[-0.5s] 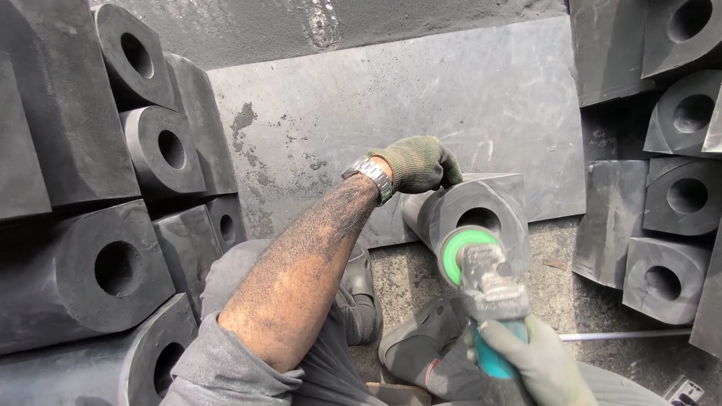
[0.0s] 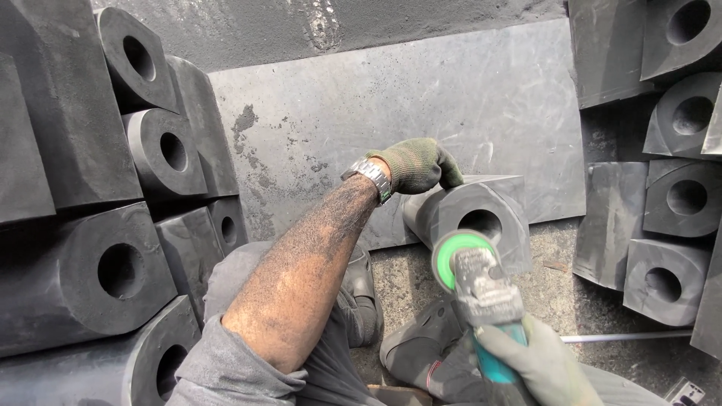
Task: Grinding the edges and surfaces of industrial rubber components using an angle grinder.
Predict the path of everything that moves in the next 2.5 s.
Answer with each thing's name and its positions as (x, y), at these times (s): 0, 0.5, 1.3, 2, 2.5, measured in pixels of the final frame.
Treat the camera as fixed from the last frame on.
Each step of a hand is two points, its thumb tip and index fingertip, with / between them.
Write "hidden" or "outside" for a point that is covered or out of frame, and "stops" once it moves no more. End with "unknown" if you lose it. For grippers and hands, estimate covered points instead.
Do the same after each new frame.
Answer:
teal angle grinder with green disc: (490, 302) (494, 308) (493, 293) (498, 261) (487, 283)
right hand: (479, 327)/(482, 326) (481, 330)/(489, 330) (483, 315)/(486, 322) (489, 280)/(479, 287) (477, 298)/(480, 305)

